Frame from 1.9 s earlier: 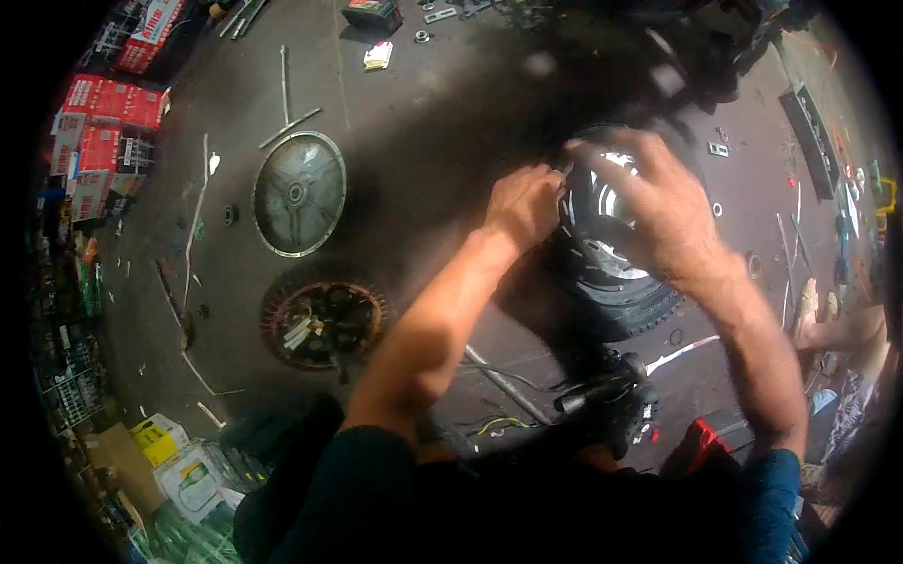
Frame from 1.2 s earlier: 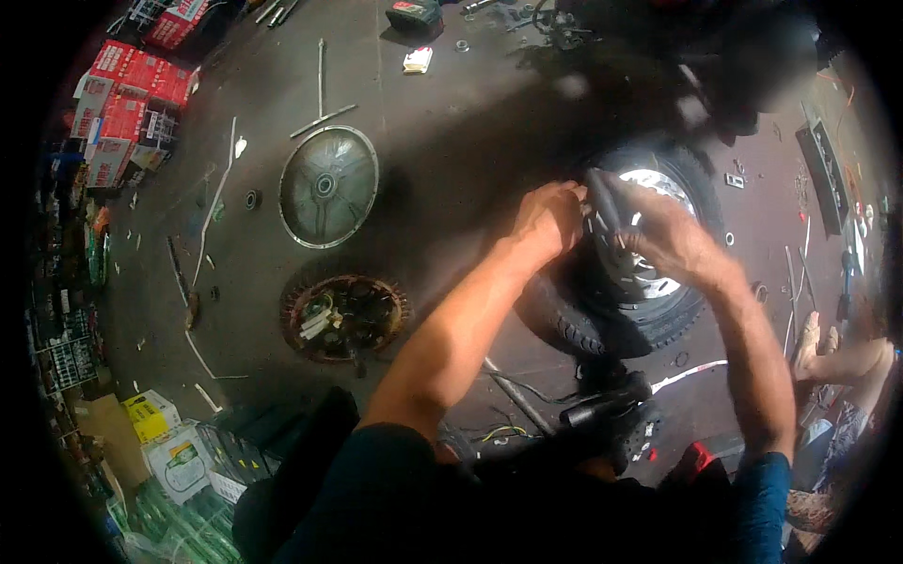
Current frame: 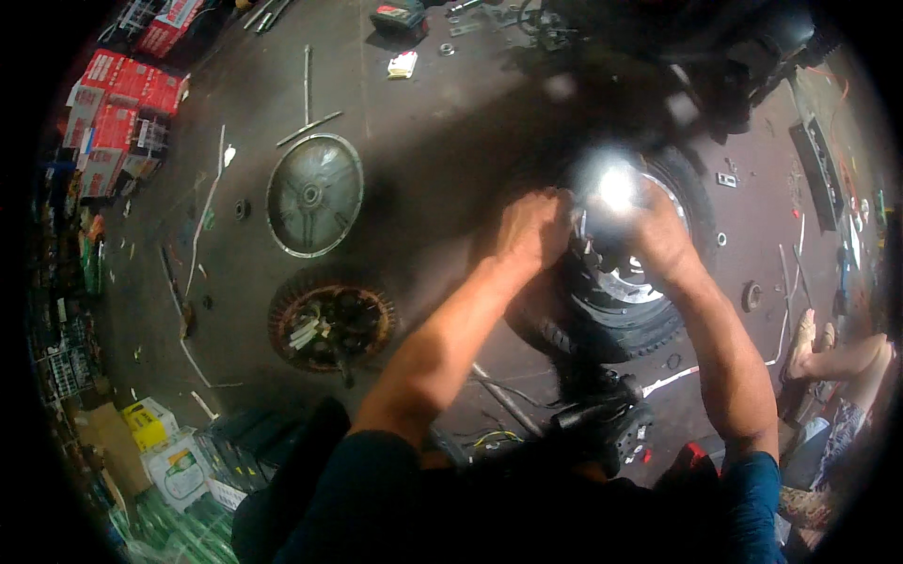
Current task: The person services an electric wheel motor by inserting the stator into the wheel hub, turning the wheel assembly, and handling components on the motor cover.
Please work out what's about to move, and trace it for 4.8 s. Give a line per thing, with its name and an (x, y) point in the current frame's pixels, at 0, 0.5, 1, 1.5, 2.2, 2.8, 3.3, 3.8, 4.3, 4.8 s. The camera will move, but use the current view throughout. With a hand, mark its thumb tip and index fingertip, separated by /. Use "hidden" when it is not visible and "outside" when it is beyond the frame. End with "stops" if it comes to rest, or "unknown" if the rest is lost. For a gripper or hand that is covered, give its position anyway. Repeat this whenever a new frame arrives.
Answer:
black-tired wheel with silver brake disc: (617, 254) (612, 265) (630, 268) (626, 265) (619, 261) (603, 254) (625, 270) (633, 258) (630, 272) (619, 262)
left hand: (566, 218)/(573, 208) (587, 217)/(581, 210) (598, 212)/(596, 209) (584, 212)/(586, 211) (578, 213)/(583, 211) (547, 212)/(549, 206) (595, 210)/(593, 204) (597, 216)/(599, 210) (600, 217)/(598, 213) (599, 216)/(606, 205)
right hand: (597, 208)/(603, 170) (636, 183)/(635, 161) (676, 195)/(652, 163) (626, 187)/(640, 175) (639, 165)/(637, 151) (648, 183)/(608, 134) (623, 201)/(607, 165) (635, 175)/(591, 152) (624, 182)/(609, 144) (618, 195)/(607, 141)

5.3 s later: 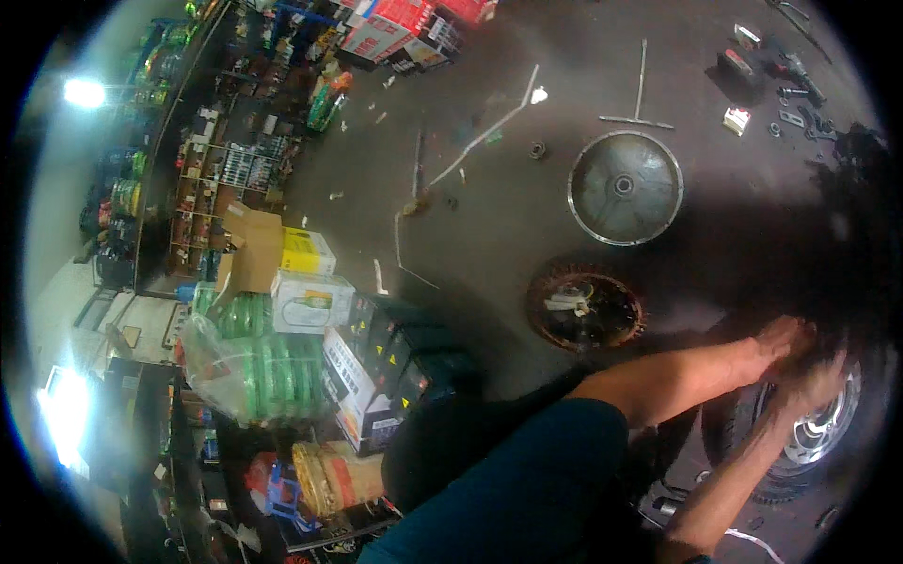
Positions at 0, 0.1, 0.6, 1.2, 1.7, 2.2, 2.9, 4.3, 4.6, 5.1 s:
black-tired wheel with silver brake disc: (793, 420) (797, 425) (792, 406) (798, 399) (792, 393) (808, 400) (806, 406) (811, 393) stops
thin dark hex key: hidden hidden hidden hidden hidden hidden (826, 337) (813, 277) (813, 277) (816, 298)
left hand: (805, 363)/(818, 349) (811, 357)/(820, 343) (797, 353)/(800, 347) (777, 316)/(782, 275) (792, 302)/(790, 264) (796, 340)/(811, 326) (806, 336)/(811, 326) (819, 298)/(814, 287) (814, 302)/(815, 295) (825, 316)/(826, 310)
right hand: (838, 337)/(852, 322) (844, 338)/(858, 320) (802, 366)/(811, 347) (812, 324)/(817, 313) (854, 300)/(853, 294) (853, 294)/(858, 292) (831, 359)/(841, 335) (852, 407)/(849, 408) (850, 404)/(848, 404) (858, 328)/(869, 309)

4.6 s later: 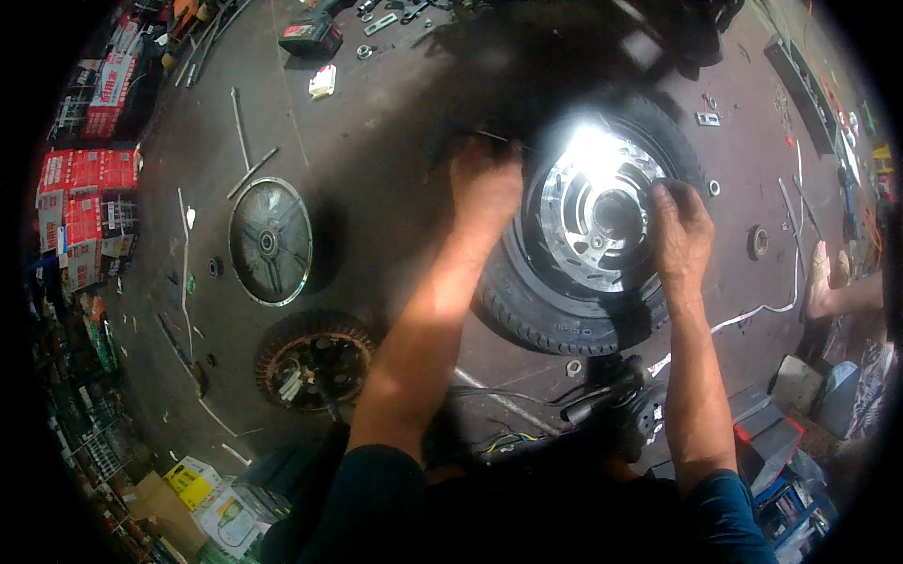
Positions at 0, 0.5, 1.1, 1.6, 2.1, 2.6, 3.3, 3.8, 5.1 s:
black-tired wheel with silver brake disc: (593, 226) (592, 236) (584, 235) (587, 237) (623, 232) (594, 233) (599, 227) (598, 228) (625, 240)
thin dark hex key: (494, 137) (516, 149) hidden hidden hidden hidden hidden hidden hidden
left hand: (516, 154)/(513, 147) (541, 153)/(540, 145) (560, 151)/(556, 145) (572, 152)/(568, 151) (608, 148)/(597, 145) (573, 145)/(572, 141) (581, 145)/(574, 138) (571, 145)/(571, 141) (605, 147)/(606, 137)
right hand: (660, 188)/(659, 187) (571, 133)/(565, 102) (633, 87)/(621, 45) (620, 139)/(606, 72) (606, 91)/(599, 60) (593, 95)/(613, 87) (596, 76)/(589, 53) (595, 83)/(605, 74) (617, 102)/(579, 62)

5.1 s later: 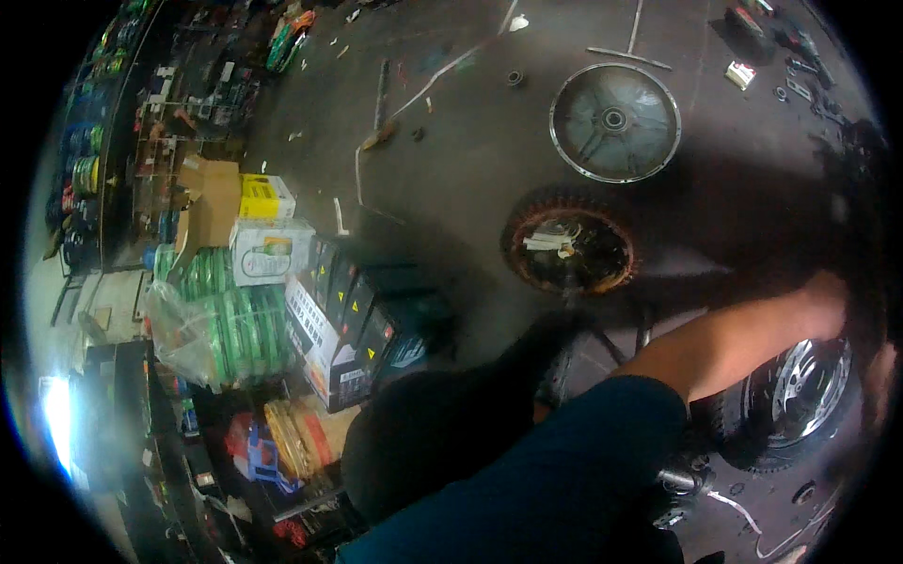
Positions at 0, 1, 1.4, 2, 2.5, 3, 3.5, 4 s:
black-tired wheel with silver brake disc: (790, 388) (795, 375) (794, 369) (797, 368) (779, 357) (798, 369) (799, 374) (790, 396)
left hand: (830, 323)/(833, 318) (823, 307)/(830, 295) (832, 303)/(820, 278) (832, 265)/(836, 218) (815, 255)/(820, 213) (824, 305)/(830, 293) (841, 315)/(845, 303) (812, 286)/(806, 270)
right hand: (862, 314)/(870, 272) (845, 302)/(859, 284) (843, 296)/(854, 279) (845, 295)/(852, 260) (866, 264)/(879, 274) (850, 321)/(867, 270) (851, 300)/(865, 274) (848, 288)/(853, 312)

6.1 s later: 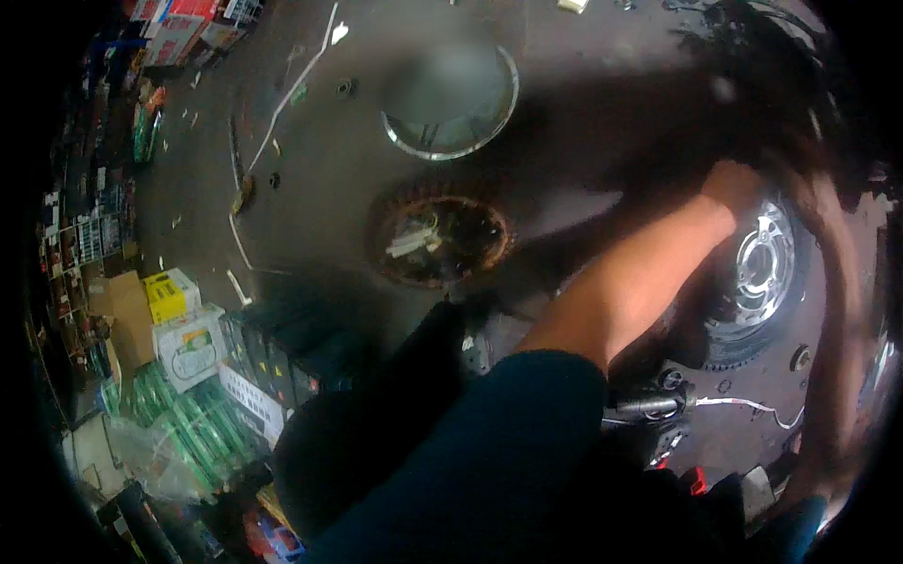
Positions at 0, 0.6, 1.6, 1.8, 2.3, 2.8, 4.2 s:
thin dark hex key: hidden hidden hidden hidden (728, 139) (731, 126) (785, 197)
left hand: (758, 194)/(753, 193) (763, 207)/(754, 201) (751, 200)/(743, 198) (761, 200)/(748, 194) (755, 167)/(738, 152) (764, 174)/(750, 166) (785, 205)/(775, 191)
right hand: (777, 153)/(777, 128) (797, 140)/(797, 127) (769, 168)/(780, 145) (771, 163)/(789, 145) (819, 315)/(823, 308) (802, 312)/(804, 305) (803, 188)/(806, 174)

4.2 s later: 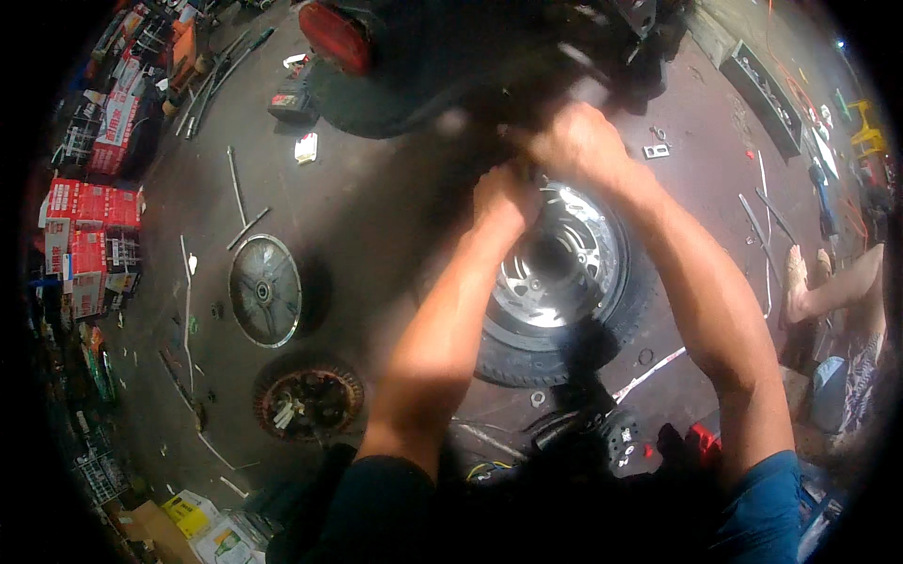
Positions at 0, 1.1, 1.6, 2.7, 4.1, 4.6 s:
thin dark hex key: (536, 172) (537, 152) hidden (539, 172) (545, 160) hidden
left hand: (543, 177)/(533, 171) (541, 177)/(532, 176) (538, 184)/(530, 178) (539, 186)/(537, 184) (546, 190)/(550, 177) (556, 193)/(555, 188)
right hand: (539, 149)/(539, 130) (536, 110)/(531, 115) (568, 186)/(534, 150) (553, 150)/(513, 150) (566, 157)/(524, 144) (563, 178)/(537, 156)

